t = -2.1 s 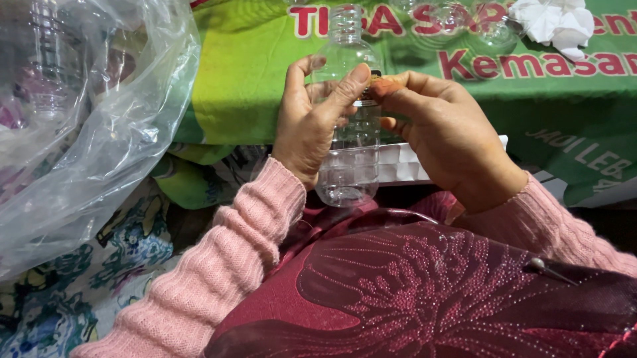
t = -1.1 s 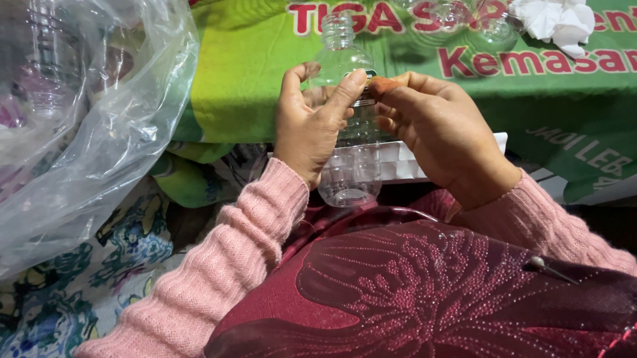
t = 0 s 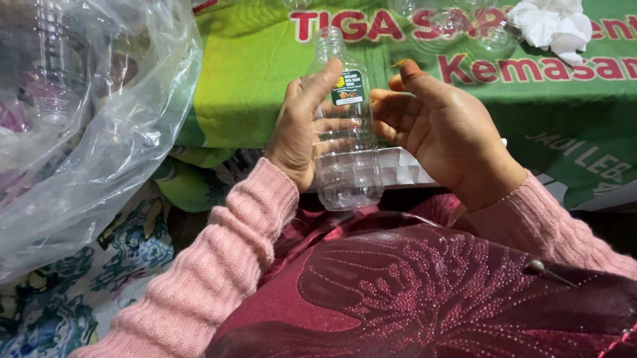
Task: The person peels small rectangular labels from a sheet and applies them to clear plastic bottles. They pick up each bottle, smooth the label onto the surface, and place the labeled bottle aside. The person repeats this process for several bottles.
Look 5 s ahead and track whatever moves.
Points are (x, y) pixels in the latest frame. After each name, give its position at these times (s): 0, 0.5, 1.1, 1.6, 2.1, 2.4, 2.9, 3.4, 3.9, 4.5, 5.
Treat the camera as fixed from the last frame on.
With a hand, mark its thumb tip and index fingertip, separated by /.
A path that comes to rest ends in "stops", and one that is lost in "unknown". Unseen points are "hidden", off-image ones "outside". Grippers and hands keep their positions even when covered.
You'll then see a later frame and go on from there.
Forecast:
clear plastic bottle with label: (342, 121) (314, 79) outside outside outside outside stops
clear plastic bottle: (52, 68) (52, 68) (52, 68) (52, 68) (52, 68) (52, 68) (52, 68) (17, 44) outside outside outside
left hand: (335, 73)/(329, 77) (330, 95)/(279, 42) outside outside outside (247, 61)/(180, 22) outside outside outside outside outside
right hand: (417, 68)/(398, 81) (423, 52)/(415, 58) (361, 28)/(372, 23) (364, 2)/outside (356, 26)/(369, 19) (351, 31)/(360, 22) (158, 131)/(165, 103) (7, 136)/(29, 106) (20, 120)/(41, 96) (147, 23)/outside (268, 26)/outside

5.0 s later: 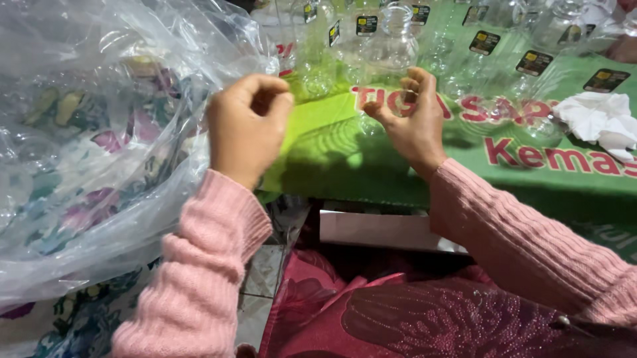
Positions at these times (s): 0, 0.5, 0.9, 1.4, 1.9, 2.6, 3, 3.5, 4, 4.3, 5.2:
clear plastic bottle: (388, 70) (383, 97) stops
clear plastic bottle: hidden hidden hidden hidden hidden (346, 135) (453, 128) (450, 111) (466, 124) stops
white sheet of labels: (413, 231) (413, 231) (413, 231) (413, 231) (413, 231) (413, 231) (413, 231) (413, 231) (419, 207) (424, 216) (367, 204)
left hand: (283, 97)/(282, 93) (82, 160)/(59, 152) (213, 284)/(205, 279) (266, 354)/(260, 348) (155, 203)/(144, 194) (293, 123)/(300, 113) (346, 151)/(327, 123) (374, 191)/(366, 169) (366, 188)/(368, 186) (375, 167)/(371, 169) (272, 150)/(274, 113)
right hand: (366, 108)/(410, 73) (329, 144)/(340, 126) (242, 176)/(240, 166) (271, 181)/(268, 173) (304, 153)/(301, 148) (381, 97)/(368, 81) (428, 85)/(438, 74) (430, 98)/(467, 76) (465, 173)/(460, 140) (456, 213)/(441, 191) (394, 277)/(362, 253)

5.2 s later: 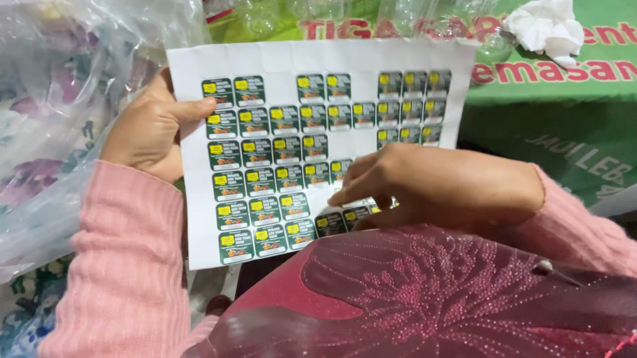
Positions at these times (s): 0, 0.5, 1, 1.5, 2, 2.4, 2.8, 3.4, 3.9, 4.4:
white sheet of labels: (323, 149) (379, 162) (417, 167) (412, 166) (403, 157) (393, 153) (388, 132) (395, 138) (395, 128) (372, 102)
left hand: (212, 99)/(211, 55) (298, 97)/(289, 52) (317, 94)/(330, 71) (329, 114)/(338, 75) (319, 106)/(324, 70) (289, 108)/(293, 60) (279, 87)/(276, 53) (318, 92)/(323, 43) (299, 55)/(309, 25) (242, 39)/(251, 20)
right hand: (357, 225)/(319, 203) (314, 90)/(306, 65) (330, 121)/(325, 91) (344, 125)/(346, 86) (382, 98)/(379, 75) (359, 140)/(349, 130) (325, 237)/(302, 211) (366, 85)/(365, 69) (385, 71)/(382, 49) (491, 34)/(490, 25)

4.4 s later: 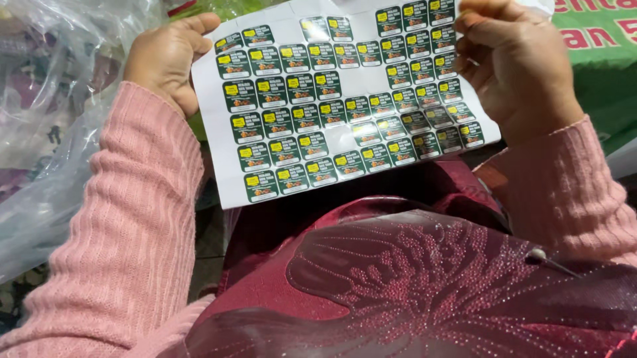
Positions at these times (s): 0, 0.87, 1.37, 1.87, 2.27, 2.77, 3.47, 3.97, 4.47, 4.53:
white sheet of labels: (343, 97) (339, 136) (240, 139) (271, 85) (318, 76) (383, 145) (442, 140) (452, 139) (455, 146) (454, 145)
left hand: (209, 37)/(217, 17) (244, 118)/(236, 82) (111, 71)/(145, 55) outside/(41, 69) (76, 111)/(105, 94) (249, 102)/(289, 103) (369, 111)/(388, 115) (366, 107)/(386, 109) (365, 117)/(375, 114) (362, 121)/(373, 118)
right hand: (465, 19)/(464, 10) (293, 192)/(274, 180) (279, 183)/(249, 79) (318, 26)/outside outside (384, 58)/(368, 50) (432, 110)/(437, 80) (393, 120)/(392, 84) (379, 156)/(385, 110) (397, 147)/(402, 114)

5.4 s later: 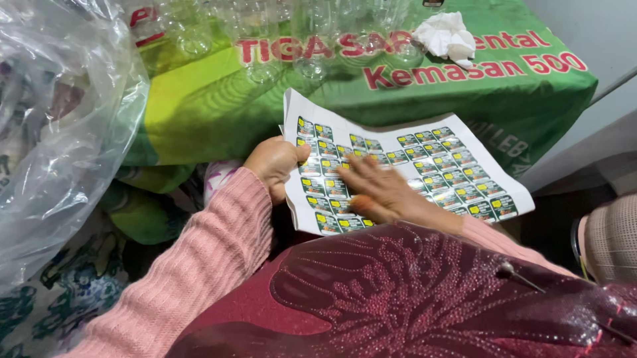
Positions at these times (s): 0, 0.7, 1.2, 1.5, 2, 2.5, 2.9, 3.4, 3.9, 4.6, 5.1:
white sheet of labels: (400, 171) (393, 175) (382, 173) (369, 167) (319, 147) (319, 151) (329, 153) stops
left hand: (309, 144)/(321, 145) (301, 146)/(336, 150) (300, 138)/(340, 149) (304, 132)/(335, 141) (230, 143)/(224, 136) (216, 123)/(202, 103) (311, 126)/(314, 108) (333, 117)/(336, 96) (330, 117)/(329, 99) (329, 93)/(331, 85) (320, 104)/(332, 99)
right hand: (359, 203)/(346, 171) (324, 205)/(310, 163) (349, 155)/(350, 130) (331, 121)/(330, 96) (302, 138)/(306, 115) (430, 79)/(426, 72) (349, 101)/(348, 89) (347, 102)/(342, 88) (347, 102)/(342, 90) (330, 110)/(343, 88) (344, 106)/(340, 91)

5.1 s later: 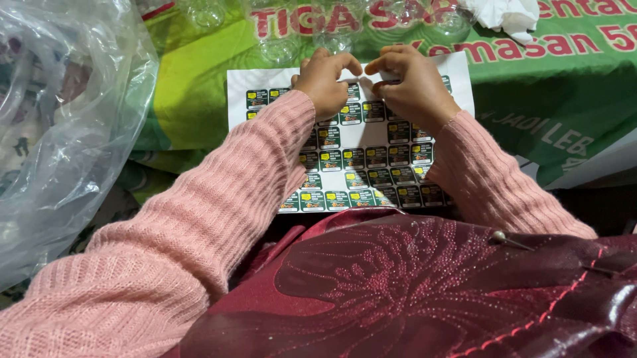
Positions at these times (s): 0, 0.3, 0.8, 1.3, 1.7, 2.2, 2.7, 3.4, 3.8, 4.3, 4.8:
left hand: (345, 88)/(357, 82) (336, 97)/(359, 86) (335, 98)/(358, 83) (335, 99)/(354, 87) (333, 96)/(358, 83) (324, 92)/(326, 88) (335, 103)/(339, 100) (349, 103)/(348, 83) (354, 94)/(359, 82) (347, 90)/(357, 84) (354, 90)/(356, 81)
right hand: (369, 89)/(366, 73) (377, 91)/(366, 80) (374, 90)/(369, 79) (378, 91)/(370, 82) (381, 88)/(369, 76) (377, 90)/(367, 83) (375, 89)/(366, 82) (374, 98)/(371, 71) (381, 100)/(376, 77) (383, 101)/(375, 75) (373, 98)/(367, 78)

